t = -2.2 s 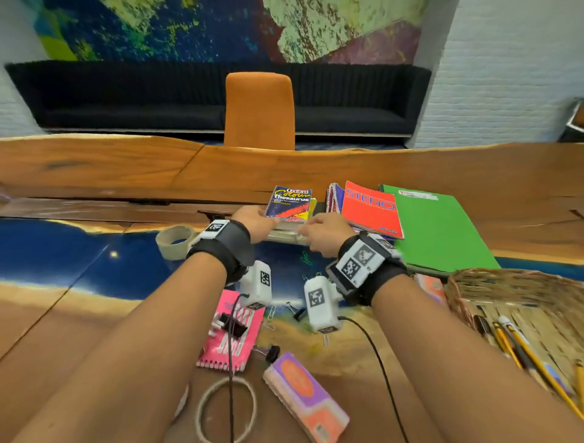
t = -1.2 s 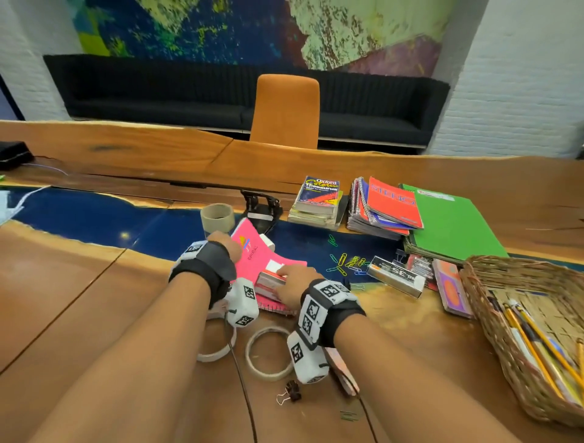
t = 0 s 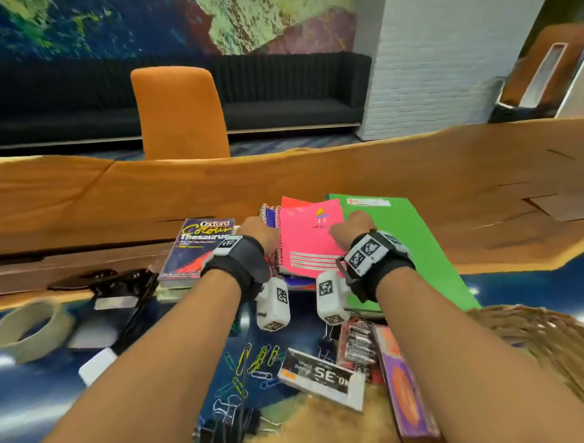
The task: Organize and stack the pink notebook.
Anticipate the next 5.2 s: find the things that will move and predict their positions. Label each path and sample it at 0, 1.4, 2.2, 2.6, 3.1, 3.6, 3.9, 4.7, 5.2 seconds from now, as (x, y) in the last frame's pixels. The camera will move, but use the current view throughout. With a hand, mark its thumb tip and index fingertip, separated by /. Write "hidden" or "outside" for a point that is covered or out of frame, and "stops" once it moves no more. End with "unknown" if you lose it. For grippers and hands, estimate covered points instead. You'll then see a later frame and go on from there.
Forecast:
left hand: (279, 229)/(278, 235) outside outside outside outside outside outside outside (317, 389)/(313, 365)
right hand: (335, 231)/(338, 233) outside outside outside outside outside outside outside (340, 374)/(355, 335)

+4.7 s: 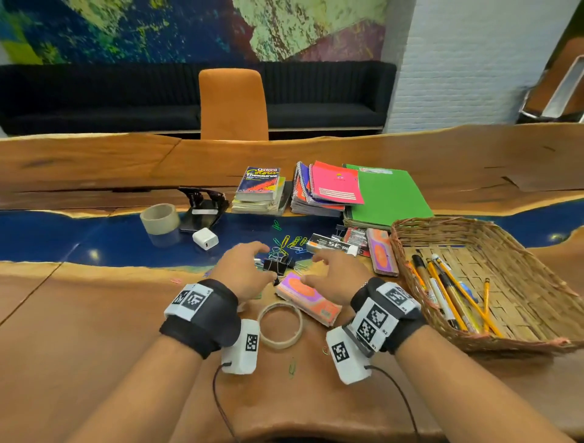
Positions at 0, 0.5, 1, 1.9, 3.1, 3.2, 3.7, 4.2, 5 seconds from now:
pink spiral notebook: (336, 183) (336, 183) (336, 183) (329, 180) (329, 187) (328, 185) (314, 152) (318, 224) (318, 372)
red STENO notepad: hidden hidden hidden (330, 157) (324, 157) (323, 155) (319, 90) (330, 132) (323, 264)
blue spiral notebook: hidden hidden hidden (304, 168) (301, 165) (300, 163) (272, 132) (255, 207) (236, 351)
stack of spiral notebooks: (319, 195) (319, 195) (319, 195) (321, 189) (322, 193) (321, 191) (307, 154) (308, 220) (308, 353)
left hand: (274, 272)/(270, 247) (331, 235)/(329, 227) (349, 269)/(344, 249) (312, 174)/(296, 177) (317, 178)/(319, 181) (313, 182)/(312, 182) (296, 156)/(290, 155) (298, 233)/(290, 209) (295, 396)/(286, 351)
right hand: (302, 277)/(311, 258) (344, 230)/(354, 218) (366, 242)/(370, 227) (333, 178)/(346, 172) (331, 193)/(346, 195) (329, 193)/(342, 195) (325, 138)/(322, 149) (332, 213)/(330, 196) (343, 382)/(336, 330)

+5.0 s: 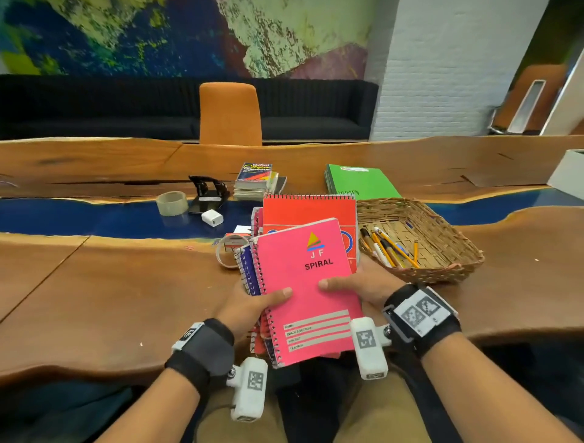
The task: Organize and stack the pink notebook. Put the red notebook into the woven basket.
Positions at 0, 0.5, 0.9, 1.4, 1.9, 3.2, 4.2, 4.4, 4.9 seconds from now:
pink spiral notebook: (306, 290) (300, 251) (296, 221) (299, 262) (298, 254) (285, 248) (291, 283) hidden hidden
red STENO notepad: (308, 210) (306, 193) (302, 175) (302, 233) (295, 213) (365, 147) (293, 229) (293, 262) (308, 252)
blue spiral notebook: (248, 269) (257, 241) (250, 221) hidden hidden hidden hidden hidden hidden
stack of spiral notebooks: (298, 283) (295, 247) (293, 215) (296, 238) (291, 235) (272, 235) (270, 239) (279, 241) (300, 225)
left hand: (290, 293)/(283, 273) (290, 256)/(280, 240) (283, 236)/(274, 219) (291, 261)/(281, 235) (285, 258)/(269, 231) (271, 250)/(258, 229) (279, 242)/(257, 225) (280, 248)/(256, 226) (287, 251)/(273, 217)
right hand: (322, 288)/(318, 259) (308, 254)/(318, 229) (303, 223)/(317, 199) (308, 269)/(306, 243) (314, 204)/(311, 195) (392, 93)/(384, 84) (308, 179)/(300, 174) (312, 218)/(315, 195) (320, 246)/(328, 221)

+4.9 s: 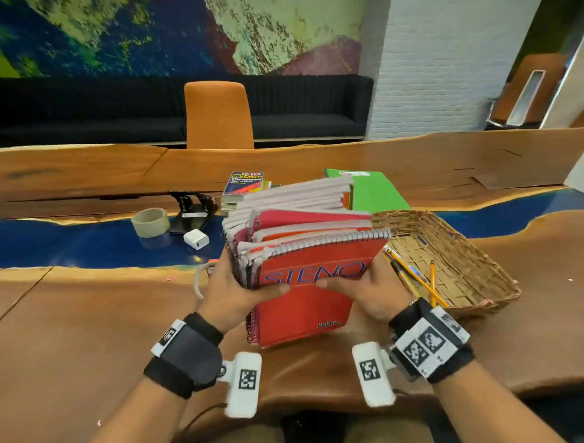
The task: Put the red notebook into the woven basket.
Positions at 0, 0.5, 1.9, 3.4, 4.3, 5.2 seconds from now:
red STENO notepad: (308, 292) (303, 325) (293, 331) (298, 300) (301, 280) (245, 292)
stack of spiral notebooks: (297, 260) (297, 293) (291, 307) (298, 327) (301, 298) (240, 319)
left hand: (281, 294)/(262, 247) (299, 337)/(282, 287) (285, 312)/(274, 270) (267, 281)/(274, 288) (276, 266)/(255, 241) (229, 301)/(206, 269)
right hand: (322, 286)/(331, 251) (309, 332)/(310, 295) (248, 293)/(255, 247) (322, 285)/(321, 290) (311, 276)/(318, 256) (246, 307)/(269, 277)

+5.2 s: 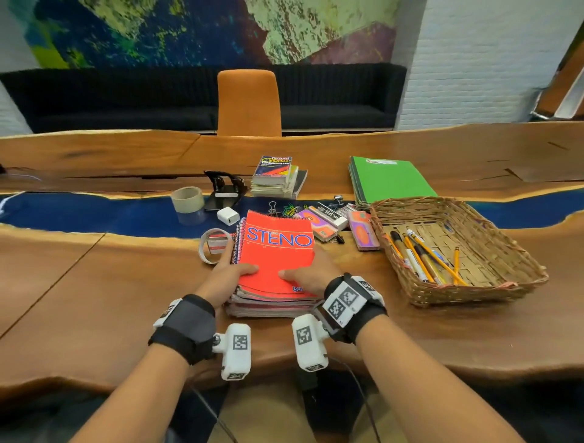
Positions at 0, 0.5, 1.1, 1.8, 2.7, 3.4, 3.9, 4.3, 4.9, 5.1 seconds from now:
red STENO notepad: (276, 254) (300, 254) (300, 254) (300, 254) (300, 254) (280, 253) (283, 237) (323, 208) (395, 252) (394, 256)
stack of spiral notebooks: (274, 271) (283, 283) stops
woven basket with pens: (452, 249) (459, 245) (459, 257) (444, 268) (430, 268) (437, 270) stops
left hand: (260, 266)/(239, 238) (347, 235)/(347, 214) (369, 268)/(364, 251) (369, 262)/(360, 244) (333, 244)/(333, 232) (251, 241)/(249, 236) (258, 239)/(248, 229) (292, 211)/(294, 210) (369, 269)/(357, 249) (359, 278)/(354, 270)
right hand: (274, 273)/(295, 250) (397, 255)/(400, 251) (413, 280)/(406, 248) (391, 296)/(363, 293) (363, 283)/(345, 270) (281, 254)/(311, 228) (316, 216)/(315, 221) (343, 192)/(345, 197) (411, 265)/(403, 264) (413, 259)/(405, 255)

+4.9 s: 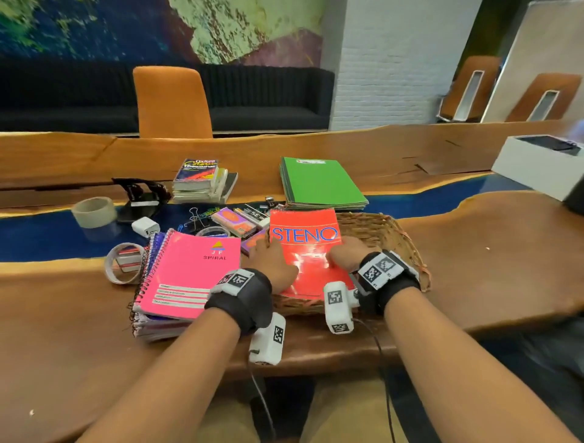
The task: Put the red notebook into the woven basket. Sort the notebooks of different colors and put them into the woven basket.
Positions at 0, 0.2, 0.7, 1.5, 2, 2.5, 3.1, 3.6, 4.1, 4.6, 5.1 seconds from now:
pink spiral notebook: (190, 274) (190, 274) (190, 274) (190, 274) (196, 276) (210, 216) (315, 263) (303, 258) (295, 263) stops
red STENO notepad: (308, 251) (307, 254) (306, 256) (306, 219) stops
blue spiral notebook: (155, 251) (155, 251) (155, 251) (155, 251) (155, 251) (155, 251) (155, 251) (155, 251) (194, 273) (191, 271) (218, 244)
left hand: (293, 270)/(283, 250) (285, 279)/(282, 272) (285, 288)/(289, 274) (278, 249)/(278, 252) (156, 264)/(151, 257) (170, 214)/(167, 199) (281, 278)/(284, 258) (261, 242)/(269, 232) (165, 293)/(148, 271) (157, 281)/(143, 259) (154, 249)/(155, 245)
right hand: (333, 261)/(326, 260) (334, 255)/(328, 251) (326, 268)/(323, 267) (305, 246)/(308, 245) (205, 278)/(215, 280) (237, 223)/(239, 198) (334, 281)/(334, 257) (288, 257)/(287, 242) (194, 298)/(213, 276) (193, 303)/(204, 289) (238, 253)/(245, 235)

